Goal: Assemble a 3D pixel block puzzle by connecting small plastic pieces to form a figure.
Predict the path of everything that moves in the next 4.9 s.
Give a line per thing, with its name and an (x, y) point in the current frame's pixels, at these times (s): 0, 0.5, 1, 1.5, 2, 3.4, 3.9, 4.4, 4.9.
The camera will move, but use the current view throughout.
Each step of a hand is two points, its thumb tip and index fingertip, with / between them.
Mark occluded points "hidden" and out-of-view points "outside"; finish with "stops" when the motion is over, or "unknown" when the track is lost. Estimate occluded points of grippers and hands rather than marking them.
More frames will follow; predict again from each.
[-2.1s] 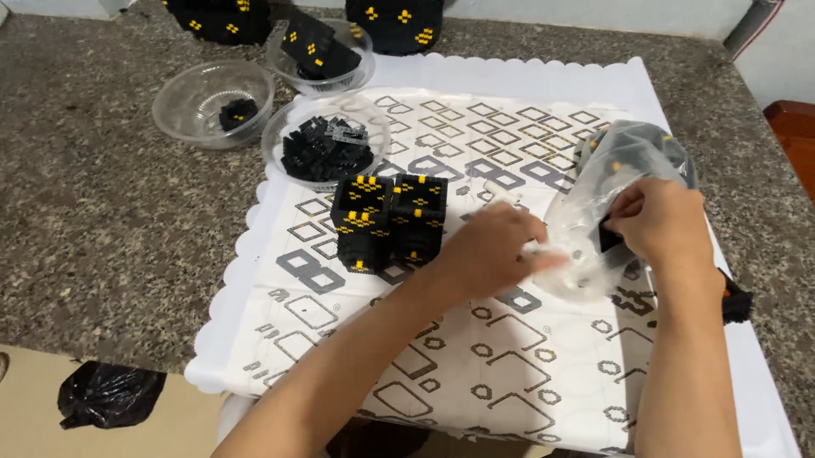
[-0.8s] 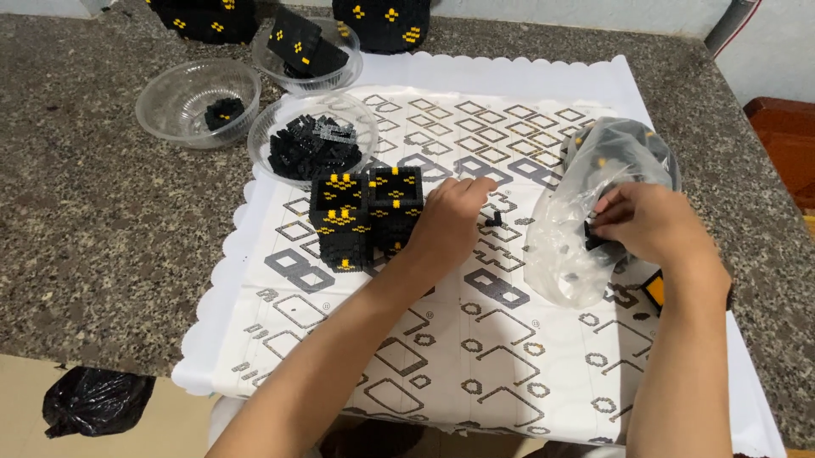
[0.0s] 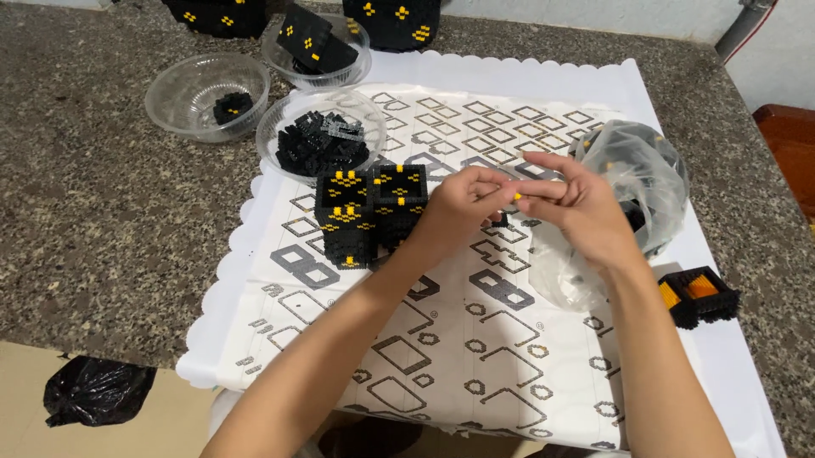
small black brick strip assembly: (499, 221) (499, 221) (503, 225) (507, 219) (527, 200) (512, 186) (517, 189) stops
tiny yellow brick: (517, 197) (503, 200) (490, 203) (501, 201) hidden (499, 185) hidden hidden hidden
left hand: (512, 191)/(506, 186) (493, 191)/(493, 188) (504, 196)/(503, 195) (509, 197)/(510, 190) (521, 190)/(520, 182) (501, 190)/(507, 179) (510, 189)/(511, 179) stops
right hand: (519, 213)/(524, 155) (521, 215)/(521, 175) (502, 238)/(495, 210) (512, 234)/(503, 208) (531, 211)/(545, 164) (518, 189)/(515, 175) (518, 198)/(518, 186) (522, 191)/(522, 181) (525, 195)/(523, 183)

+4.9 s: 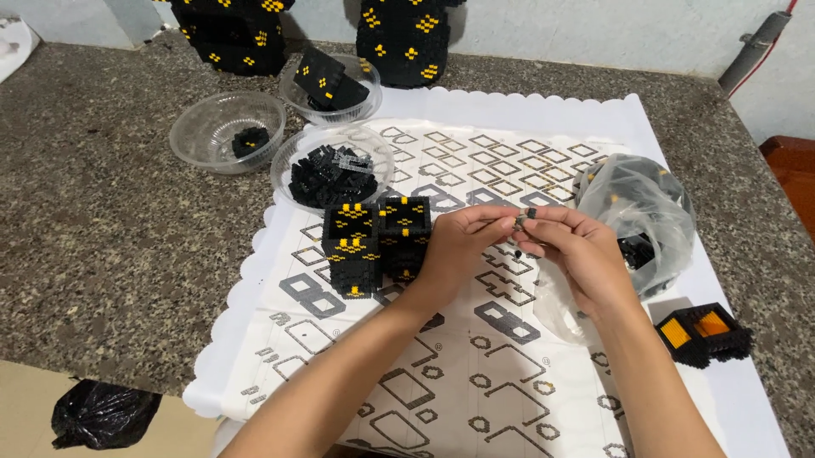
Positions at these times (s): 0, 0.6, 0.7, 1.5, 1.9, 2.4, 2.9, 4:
small black brick strip assembly: (525, 218) (525, 221) (523, 221) (522, 222) (523, 223) (525, 234) (517, 240) (517, 241)
left hand: (516, 219)/(516, 211) (518, 224)/(516, 216) (514, 225)/(513, 218) (513, 224)/(511, 217) (515, 224)/(515, 217) (488, 235)/(480, 223) (512, 219)/(506, 228) (509, 229)/(498, 244)
right hand: (528, 227)/(527, 214) (526, 230)/(526, 217) (524, 232)/(524, 218) (521, 232)/(521, 217) (523, 232)/(523, 217) (524, 247)/(526, 228) (530, 248)/(521, 228) (534, 252)/(521, 217)

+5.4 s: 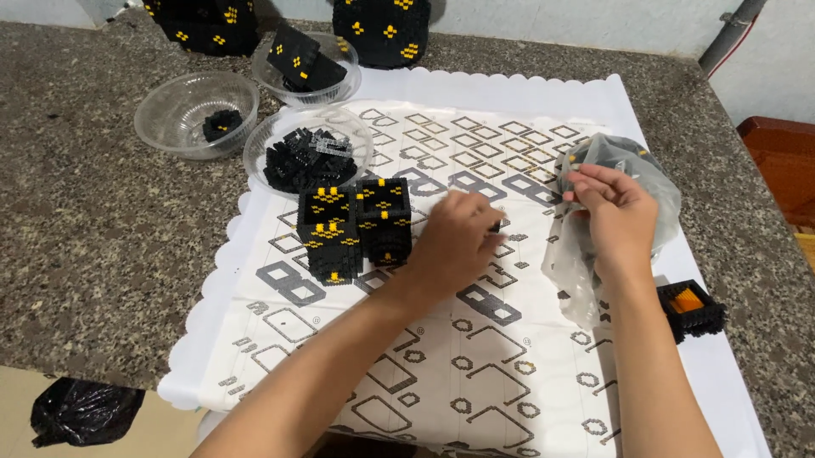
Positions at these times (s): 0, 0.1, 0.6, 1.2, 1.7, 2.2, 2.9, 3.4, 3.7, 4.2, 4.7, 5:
small black brick strip assembly: (495, 226) (495, 226) (490, 224) (490, 220) (489, 218) (487, 214) (502, 204) stops
tiny yellow brick: hidden hidden (481, 227) (481, 223) (478, 220) (480, 216) (492, 205) stops
left hand: (497, 233)/(503, 221) (499, 251)/(502, 239) (481, 210)/(490, 206) (480, 198)/(484, 195) (479, 207)/(485, 194) (478, 206)/(483, 193) (497, 208)/(494, 194) stops
right hand: (580, 187)/(580, 168) (575, 190)/(574, 170) (504, 235)/(504, 208) (496, 234)/(502, 200) (494, 229)/(500, 198) (487, 225)/(483, 210) (501, 215)/(502, 195) (500, 212)/(502, 187) stops

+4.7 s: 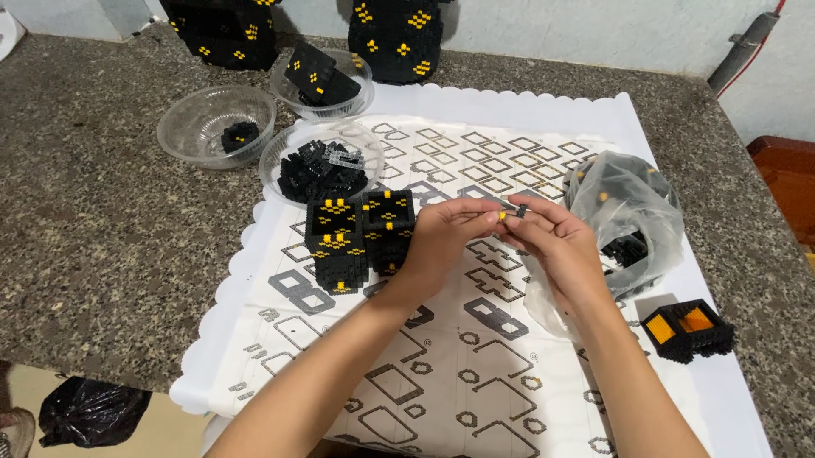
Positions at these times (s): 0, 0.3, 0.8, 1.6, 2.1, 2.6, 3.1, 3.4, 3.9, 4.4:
translucent plastic bag of bricks: (621, 226) (621, 226) (621, 226) (621, 226) (621, 226) (621, 226) (621, 226) (621, 226) (621, 226) (600, 245)
small black brick strip assembly: (512, 214) (515, 214) (506, 237) (503, 241) (500, 247) (500, 247) (504, 247) (505, 246) (498, 250) (498, 250)
small white plastic tool: hidden hidden (485, 216) (505, 220) (502, 213) (511, 227) (507, 228) stops
tiny yellow brick: (502, 215) (505, 217) (500, 240) (499, 241) (492, 250) stops
left hand: (504, 216)/(501, 207) (503, 216)/(499, 205) (472, 226)/(477, 210) (498, 222)/(494, 237) (503, 215)/(497, 221) (504, 225)/(505, 230) (503, 224)/(500, 238) (498, 231)/(498, 241) (493, 225)/(492, 235) (493, 225)/(474, 248)
right hand: (510, 224)/(512, 199) (509, 224)/(514, 197) (511, 249)/(509, 221) (521, 251)/(509, 233) (549, 226)/(546, 196) (552, 238)/(546, 223) (515, 259)/(505, 237) (516, 259)/(507, 238) (560, 214)/(553, 198) (637, 201)/(622, 212)

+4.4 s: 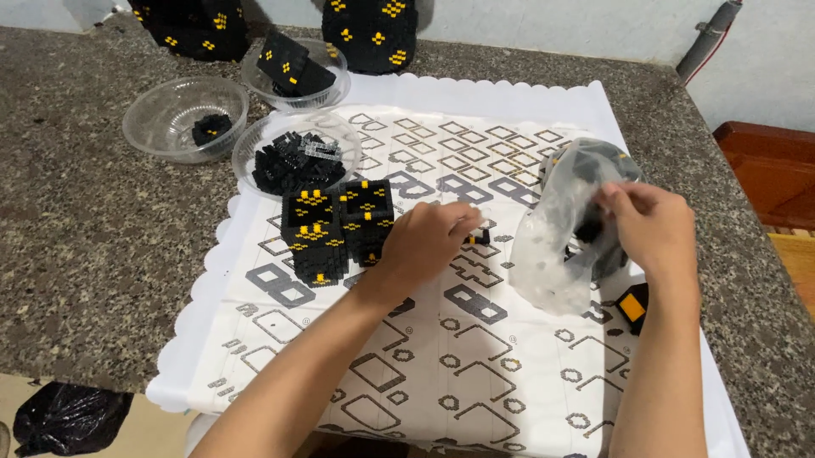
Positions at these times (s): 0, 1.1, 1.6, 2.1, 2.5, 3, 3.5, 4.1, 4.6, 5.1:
translucent plastic bag of bricks: (573, 229) (561, 223) (565, 229) (579, 233) (600, 215) stops
small black brick strip assembly: (478, 239) (478, 239) (478, 239) (478, 239) (478, 239) (478, 239) (478, 239) (480, 243) (480, 241) (496, 219)
tiny yellow brick: (472, 239) (472, 239) (472, 239) (472, 239) (472, 239) (472, 239) (472, 239) (475, 244) (482, 233) (488, 221)
left hand: (472, 215)/(454, 238) (477, 223)/(478, 230) (481, 222)/(473, 231) (419, 228)/(458, 195) (471, 211)/(474, 202) (489, 206)/(480, 203) (487, 207)/(478, 201) (476, 204)/(475, 198) (477, 210)/(477, 205) (478, 212)/(480, 205)
right hand: (610, 187)/(596, 198) (583, 210)/(577, 149) (599, 211)/(595, 166) (608, 194)/(617, 153) (596, 174)/(608, 133) (492, 215)/(508, 149) (491, 221)/(504, 160) (489, 251)/(484, 230) (481, 254)/(473, 233) (491, 228)/(496, 198)

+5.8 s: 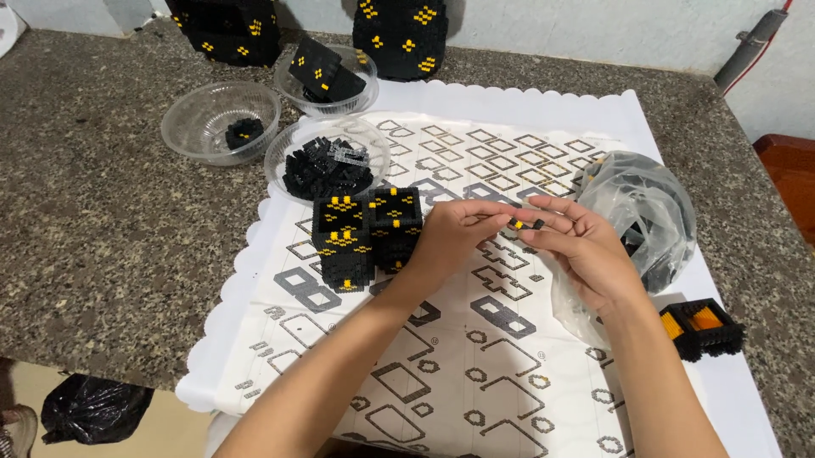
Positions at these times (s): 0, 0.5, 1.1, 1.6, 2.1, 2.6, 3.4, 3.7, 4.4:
small black brick strip assembly: (526, 225) (526, 226) (526, 228) (526, 229) (523, 229) (522, 228) (524, 230) (510, 239) (510, 245)
tiny yellow brick: (518, 224) (519, 226) (517, 228) (519, 229) (515, 228) (514, 228) (515, 230) (506, 241) (505, 245)
tiny black brick: (512, 223) (512, 225) hidden hidden hidden hidden (512, 224) (498, 239) (500, 242)
left hand: (506, 218)/(505, 211) (507, 221)/(506, 212) (509, 222)/(508, 214) (511, 225)/(511, 216) (512, 222)/(511, 214) (508, 224)/(507, 216) (507, 228)/(508, 220) (494, 216)/(487, 208) (507, 209)/(506, 224)
right hand: (520, 243)/(528, 201) (522, 243)/(529, 202) (521, 243)/(529, 202) (522, 246)/(530, 199) (521, 242)/(529, 197) (519, 239)/(526, 203) (519, 243)/(523, 209) (513, 259)/(515, 237) (525, 253)/(515, 231)

